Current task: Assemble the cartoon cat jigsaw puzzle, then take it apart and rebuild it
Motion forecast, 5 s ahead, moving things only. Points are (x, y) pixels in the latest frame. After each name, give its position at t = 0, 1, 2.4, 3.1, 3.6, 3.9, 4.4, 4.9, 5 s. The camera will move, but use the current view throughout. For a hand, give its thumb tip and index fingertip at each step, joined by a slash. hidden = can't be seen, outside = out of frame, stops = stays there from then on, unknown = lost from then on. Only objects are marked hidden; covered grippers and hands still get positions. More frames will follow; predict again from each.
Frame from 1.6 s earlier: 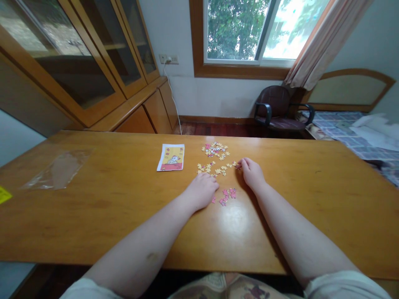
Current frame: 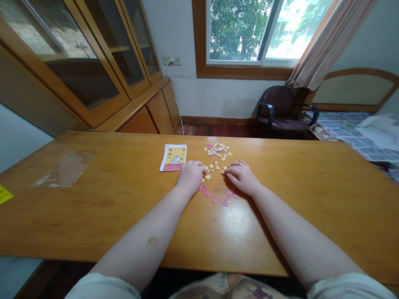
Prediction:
left hand: (202, 173)/(206, 175) (207, 180)/(213, 179) (221, 214)/(226, 207) (221, 206)/(224, 204) (216, 205)/(219, 203) (220, 206)/(219, 204) (219, 205)/(219, 198) stops
right hand: (227, 176)/(222, 175) (229, 168)/(226, 170) stops

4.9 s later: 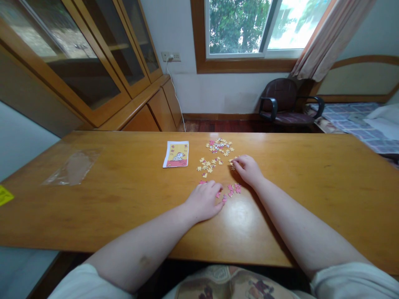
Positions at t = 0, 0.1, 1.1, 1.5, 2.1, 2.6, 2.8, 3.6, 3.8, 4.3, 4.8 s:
pink puzzle piece with dark and white marking: (223, 200) (223, 200) (211, 205) (194, 193) (196, 194) stops
left hand: (223, 202)/(221, 192) (223, 202)/(221, 193) (211, 204)/(209, 205) (193, 193)/(191, 193) (195, 195)/(195, 193) (197, 196)/(197, 195) (198, 194)/(197, 191) (196, 189)/(198, 183) (197, 190)/(198, 183) (195, 188)/(197, 182) (194, 187)/(197, 182)
right hand: (233, 162)/(231, 165) (233, 162)/(231, 165) (234, 162)/(231, 165) (234, 162)/(232, 165) (234, 161)/(232, 165) (234, 162)/(232, 165) (235, 161)/(233, 164) (234, 181)/(233, 181) (226, 186)/(225, 186) (218, 195)/(217, 193) (222, 194)/(219, 192)

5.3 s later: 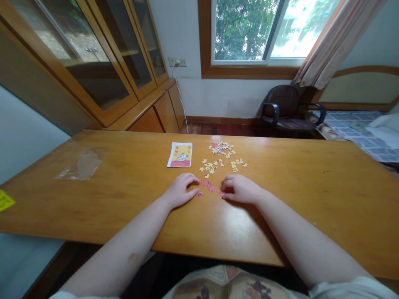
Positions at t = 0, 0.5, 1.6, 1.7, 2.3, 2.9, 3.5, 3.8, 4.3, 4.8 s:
left hand: (198, 190)/(200, 185) (200, 196)/(200, 195) (202, 196)/(202, 195) (202, 196)/(202, 195) (201, 191)/(205, 183) (201, 190)/(205, 183) (203, 195)/(212, 189) (201, 193)/(209, 188) (204, 194)/(205, 193) (213, 215)/(216, 204)
right hand: (224, 196)/(223, 194) (230, 197)/(229, 198) (235, 192)/(235, 191) (235, 192)/(235, 191) (237, 189)/(237, 185) (233, 177)/(229, 177) (228, 178)/(220, 177) (230, 174)/(221, 174) (227, 176)/(225, 176) (229, 177)/(226, 175)

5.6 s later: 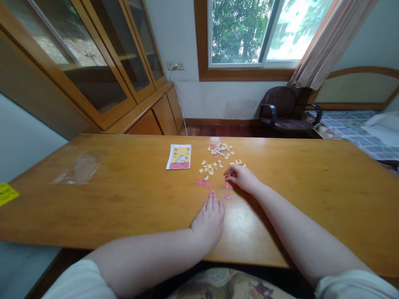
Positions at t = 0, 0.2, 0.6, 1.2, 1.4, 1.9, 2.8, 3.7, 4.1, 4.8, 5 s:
pink puzzle piece: (226, 178) (219, 183) (213, 191) (214, 192) (214, 192) (211, 193) stops
left hand: (218, 213)/(219, 203) (219, 215)/(220, 204) (223, 221)/(223, 208) (224, 221)/(223, 208) (224, 221)/(224, 207) (225, 220)/(223, 209) (224, 219)/(221, 210) (225, 222)/(221, 213) (224, 221)/(220, 212) stops
right hand: (227, 179)/(226, 176) (221, 183)/(220, 183) (215, 191)/(213, 193) (217, 191)/(213, 190) (217, 192)/(214, 190) (222, 188)/(223, 189) (240, 181)/(242, 184) (231, 179)/(230, 180) (238, 179)/(238, 180) stops

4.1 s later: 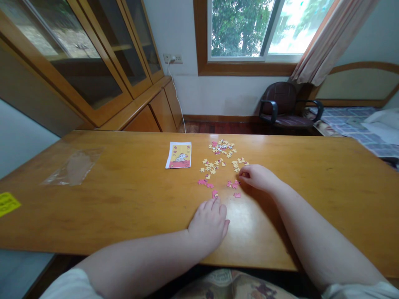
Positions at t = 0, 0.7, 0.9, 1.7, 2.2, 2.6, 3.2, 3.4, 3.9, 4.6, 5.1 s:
pink puzzle piece: (235, 186) (235, 186) (235, 186) (235, 186) (235, 186) (235, 186) (235, 186) (234, 185) (233, 186) (220, 196) (219, 196)
left hand: (227, 222)/(222, 212) (228, 222)/(222, 210) (227, 221)/(222, 210) (229, 223)/(226, 217) (226, 210)/(219, 216) (204, 173)/(194, 180) (197, 168)/(189, 177) (198, 169)/(190, 178) (203, 171)/(194, 179) (215, 193)/(214, 192) (217, 197)/(214, 195)
right hand: (240, 177)/(240, 179) (242, 178)/(239, 179) (240, 180)/(238, 181) (235, 168)/(237, 172) (236, 166)/(238, 172) (237, 177)/(232, 175) (237, 185)/(233, 184) (236, 186)/(232, 185) (238, 187)/(237, 187) (223, 195)/(221, 196) (220, 196)/(217, 192)

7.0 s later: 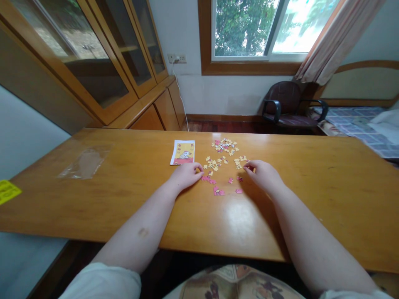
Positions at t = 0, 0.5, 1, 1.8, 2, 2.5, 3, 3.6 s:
pink puzzle piece: (239, 178) (239, 178) (240, 178) (241, 179) (243, 179) (242, 179) (242, 179) (226, 183)
left hand: (203, 174)/(202, 174) (207, 178)/(206, 177) (207, 177)/(206, 177) (206, 176)/(206, 177) (212, 183)/(212, 183) (219, 195)/(216, 196) (226, 212)/(225, 202) (229, 216)/(226, 199)
right hand: (246, 169)/(245, 169) (246, 174)/(243, 174) (241, 179)/(236, 179) (242, 179)/(242, 178) (245, 180)/(242, 179) (245, 178)/(242, 178) (243, 180)/(242, 180) (229, 183)/(226, 184)

